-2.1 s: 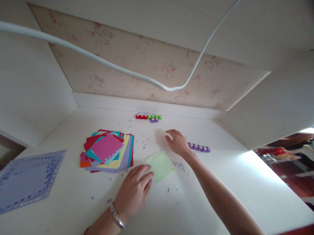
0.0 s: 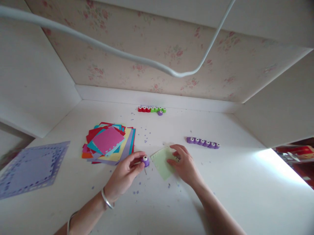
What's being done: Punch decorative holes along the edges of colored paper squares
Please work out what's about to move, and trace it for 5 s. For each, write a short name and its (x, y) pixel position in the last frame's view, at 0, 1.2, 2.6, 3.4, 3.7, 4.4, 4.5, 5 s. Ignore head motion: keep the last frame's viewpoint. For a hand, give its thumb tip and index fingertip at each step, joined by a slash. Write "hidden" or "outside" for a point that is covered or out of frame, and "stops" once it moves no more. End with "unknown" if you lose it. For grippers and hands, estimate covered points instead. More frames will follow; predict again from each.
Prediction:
purple craft punch: (145, 161) (149, 169) (146, 164) (146, 165) (147, 164) (150, 164) stops
left hand: (144, 163)/(145, 155) (149, 169)/(152, 163) (148, 170)/(147, 161) stops
right hand: (171, 159)/(170, 149) (169, 155)/(166, 148) (168, 155)/(165, 155) (167, 157)/(164, 158) (165, 159)/(162, 159) (165, 159)/(162, 161) (165, 160)/(163, 162) (169, 158)/(165, 159)

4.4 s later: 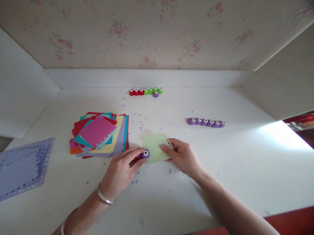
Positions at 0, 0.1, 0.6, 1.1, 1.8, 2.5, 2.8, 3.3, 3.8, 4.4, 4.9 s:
light green paper square: (156, 148) (157, 148) (160, 145) (159, 145) (159, 147) (158, 153) (161, 150) (161, 143) stops
purple craft punch: (145, 154) (145, 154) (145, 154) (146, 153) (146, 153) (146, 155) (140, 154) (139, 153) (162, 144) (183, 122) (188, 120)
left hand: (144, 159)/(147, 151) (144, 159)/(146, 151) (143, 159)/(145, 150) (143, 159)/(145, 150) (149, 151)/(148, 152) (151, 152)/(147, 155) (142, 151)/(142, 153) (139, 158)/(141, 151) (158, 147)/(162, 136) (156, 103)/(159, 97) (160, 101)/(159, 96)
right hand: (163, 146)/(160, 148) (163, 147)/(161, 149) (167, 144)/(163, 145) (167, 144)/(163, 144) (167, 144)/(162, 145) (167, 144)/(163, 144) (169, 142)/(166, 141) (173, 139)/(175, 128) (169, 151)/(161, 139) (185, 124)/(184, 120) (186, 122)/(191, 114)

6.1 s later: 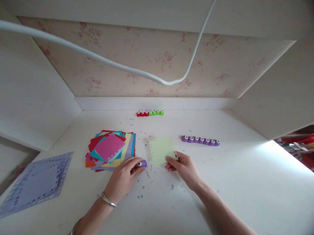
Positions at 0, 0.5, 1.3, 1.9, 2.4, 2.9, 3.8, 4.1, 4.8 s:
light green paper square: (162, 151) (156, 155) stops
purple craft punch: (142, 164) (143, 164) (144, 164) (144, 164) (146, 164) (147, 165) (150, 164) stops
right hand: (167, 157)/(167, 160) (162, 161)/(162, 166) (161, 161)/(161, 166) (161, 163)/(161, 168) (160, 165)/(161, 170) (161, 165)/(164, 172) (165, 164)/(164, 168) stops

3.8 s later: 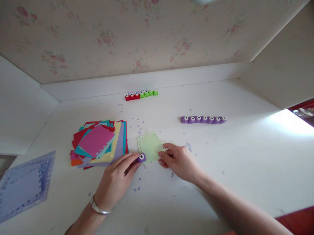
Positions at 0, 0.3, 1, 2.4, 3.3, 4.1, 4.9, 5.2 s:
purple craft punch: (141, 158) (141, 157) (141, 157) (142, 156) (140, 156) (139, 159) (179, 121) (177, 116)
left hand: (138, 164)/(141, 156) (138, 164)/(140, 156) (136, 163)/(139, 154) (142, 155)/(144, 154) (142, 156)/(141, 154) (133, 169)/(132, 156) (129, 178)/(134, 169) (130, 178)/(137, 171)
right hand: (162, 153)/(161, 158) (161, 153)/(162, 158) (161, 153)/(163, 158) (161, 153)/(159, 156) (160, 153)/(160, 156) (161, 154)/(159, 143) (176, 119)/(175, 121) (170, 118)/(171, 115)

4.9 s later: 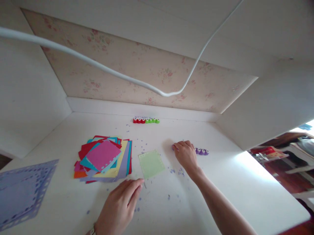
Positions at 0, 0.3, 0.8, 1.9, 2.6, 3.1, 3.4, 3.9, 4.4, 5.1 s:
green craft punch: (158, 121) (158, 121) (157, 121) (139, 179) (138, 183) (140, 181) stops
left hand: (139, 190)/(145, 183) (139, 191)/(146, 185) (137, 186)/(143, 180) (138, 184)/(142, 173) (138, 186)/(141, 175) (139, 185)/(142, 176) (138, 184)/(141, 175) (139, 184)/(142, 175) stops
right hand: (175, 146)/(173, 147) (171, 144)/(171, 141) (158, 124)/(155, 118) (143, 184)/(144, 169) (159, 163)/(160, 156) (167, 162)/(169, 164) (165, 164)/(165, 165) (165, 165)/(164, 166) (164, 166)/(163, 166) (162, 167)/(161, 166)

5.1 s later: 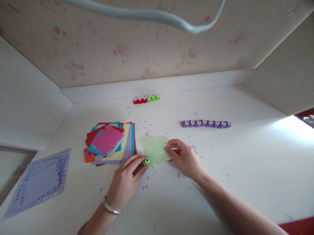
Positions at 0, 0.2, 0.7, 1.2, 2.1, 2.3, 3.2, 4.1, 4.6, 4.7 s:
green craft punch: (147, 161) (147, 161) (147, 162) (149, 161) (148, 163) (148, 163) (137, 165) (154, 167) (183, 123) (187, 113)
left hand: (145, 166)/(146, 158) (145, 166)/(147, 158) (147, 164)/(147, 158) (148, 160)/(149, 159) (152, 161)/(147, 161) (154, 163)/(147, 162) (140, 170)/(140, 158) (155, 173)/(157, 162) (149, 162)/(152, 159) (148, 161)/(151, 161)
right hand: (167, 148)/(167, 147) (167, 149)/(167, 147) (168, 148)/(167, 147) (168, 148)/(167, 146) (167, 149)/(166, 147) (167, 149)/(166, 146) (170, 147)/(169, 144) (155, 168)/(150, 167) (185, 123)/(183, 122) (188, 113)/(188, 113)

